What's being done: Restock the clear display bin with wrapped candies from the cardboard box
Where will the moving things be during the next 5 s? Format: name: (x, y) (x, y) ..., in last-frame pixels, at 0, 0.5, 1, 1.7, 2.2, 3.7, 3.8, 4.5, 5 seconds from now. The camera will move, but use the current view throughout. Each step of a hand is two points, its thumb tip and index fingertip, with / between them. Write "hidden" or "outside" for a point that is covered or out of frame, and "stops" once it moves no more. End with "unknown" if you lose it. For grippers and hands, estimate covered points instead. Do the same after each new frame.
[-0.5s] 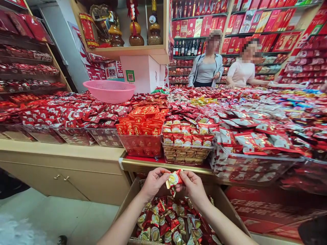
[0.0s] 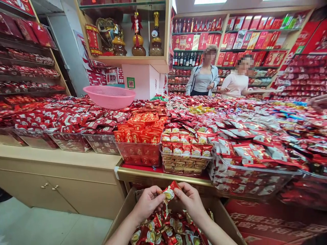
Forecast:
red and gold wrapped candy: (171, 191) (171, 173) (173, 122) hidden hidden hidden hidden hidden hidden
red and gold wrapped candy: hidden hidden hidden hidden hidden hidden hidden (167, 207) (173, 203)
left hand: (166, 195)/(164, 198) (155, 187)/(158, 196) (160, 195)/(159, 201) (165, 205)/(163, 208) (164, 208)/(163, 210) (163, 212)/(164, 211) (163, 212)/(164, 211) (165, 198)/(164, 204) (173, 205)/(172, 198)
right hand: (176, 189)/(175, 192) (179, 166)/(174, 163) (175, 118)/(173, 118) (174, 121)/(175, 122) (185, 131)/(187, 129) (196, 129)/(198, 127) (192, 130)/(194, 128) (166, 212)/(166, 202) (174, 195)/(179, 200)

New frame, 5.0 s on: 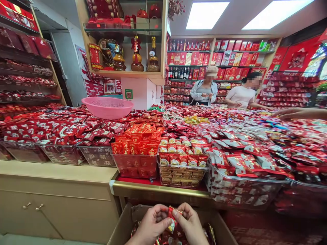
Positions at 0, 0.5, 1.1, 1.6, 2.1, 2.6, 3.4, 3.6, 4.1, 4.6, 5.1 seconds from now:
red and gold wrapped candy: (173, 219) (169, 219) (166, 216) (168, 210) (169, 214) (169, 215) (177, 135) (173, 139) hidden hidden hidden
left hand: (173, 221)/(171, 214) (169, 221)/(168, 210) (164, 214)/(163, 204) (163, 207)/(162, 196) (163, 208)/(164, 204) (170, 217)/(171, 215) (168, 235)/(169, 230) (166, 237)/(169, 234) outside/(162, 244) outside (163, 221)/(163, 232)
right hand: (174, 211)/(179, 216) (172, 211)/(174, 218) (171, 213)/(173, 219) (176, 210)/(178, 212) (176, 217)/(174, 203) (173, 213)/(173, 217) (177, 131)/(177, 133) (174, 138)/(174, 140) (171, 136)/(169, 136) outside (170, 235)/(164, 230)

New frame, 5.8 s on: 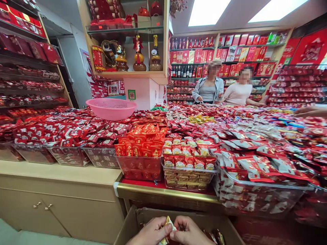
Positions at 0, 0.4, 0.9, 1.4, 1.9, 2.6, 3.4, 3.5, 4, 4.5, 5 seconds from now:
red and gold wrapped candy: (170, 226) (170, 226) (170, 229) (173, 223) (171, 228) (170, 212) (172, 212) (170, 207) (185, 139) hidden hidden
red and gold wrapped candy: (163, 241) (163, 242) (163, 241) (163, 239) (159, 240) (161, 237) (163, 233) (165, 232) (166, 230) (167, 228) (168, 215)
left hand: (172, 226)/(170, 234) (171, 226)/(171, 237) (170, 226)/(170, 241) (170, 218)/(172, 233) (170, 219)/(172, 231) (174, 224)/(171, 219) (164, 231)/(172, 225) (165, 232)/(171, 221) (166, 238)/(171, 227) (170, 231)/(169, 218) (168, 211)/(165, 202)
right hand: (172, 235)/(177, 235) (172, 235)/(175, 232) (172, 239)/(174, 236) (171, 230)/(176, 229) (177, 233)/(168, 226) (177, 210)/(176, 218) (180, 214)/(174, 212) (181, 200)/(175, 198) (187, 136)/(187, 138) (183, 140)/(182, 139) (172, 221)/(173, 231)

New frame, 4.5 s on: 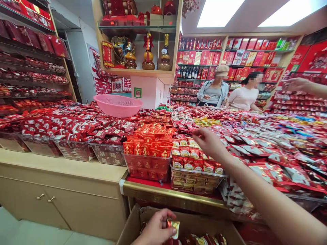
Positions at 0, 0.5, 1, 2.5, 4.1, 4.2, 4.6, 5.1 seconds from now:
red and gold wrapped candy: (173, 229) (175, 216) (175, 220) (206, 141) hidden hidden hidden hidden
red and gold wrapped candy: hidden hidden hidden hidden hidden outside (174, 243) (179, 218)
left hand: (176, 232)/(175, 219) (176, 213)/(172, 203) (173, 208)/(172, 206) (183, 244)/(183, 238) unknown
right hand: (195, 141)/(193, 141) (179, 222)/(180, 233) (183, 222)/(180, 224) (211, 140)/(207, 139) unknown

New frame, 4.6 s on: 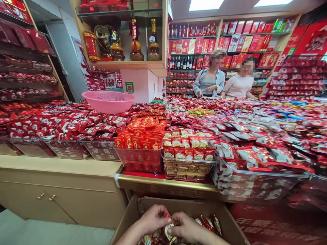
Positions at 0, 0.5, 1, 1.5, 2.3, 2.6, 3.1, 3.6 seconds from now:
red and gold wrapped candy: (168, 227) (171, 204) (170, 207) (172, 204) (173, 201) (173, 201) (186, 182) (204, 139)
left hand: (171, 220)/(169, 220) (170, 203)/(169, 200) (168, 202)/(167, 202) (170, 201)/(170, 204) (173, 207)/(172, 198) (169, 201)/(168, 197) (168, 201)/(169, 203) (167, 209)/(169, 210)
right hand: (168, 232)/(170, 230) (177, 200)/(175, 207) (176, 202)/(177, 206) (176, 200)/(177, 205) (180, 197)/(179, 199) (179, 202)/(180, 206) (187, 185)/(183, 181) (206, 138)/(201, 135)

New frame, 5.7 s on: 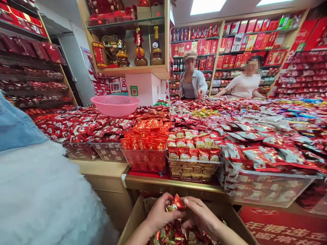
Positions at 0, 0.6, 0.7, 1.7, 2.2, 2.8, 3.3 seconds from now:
red and gold wrapped candy: (177, 204) (181, 202) (180, 200) (194, 130) hidden hidden hidden
red and gold wrapped candy: hidden hidden hidden hidden hidden (177, 219) (179, 203)
left hand: (182, 216)/(177, 205) (178, 200)/(184, 202) (180, 203)/(184, 202) (156, 198)/(158, 189) unknown
right hand: (184, 204)/(177, 205) (186, 197)/(186, 204) (186, 196)/(186, 203) (196, 128)/(196, 130) (192, 127)/(190, 128) (177, 226)/(175, 212) (183, 202)/(186, 206)

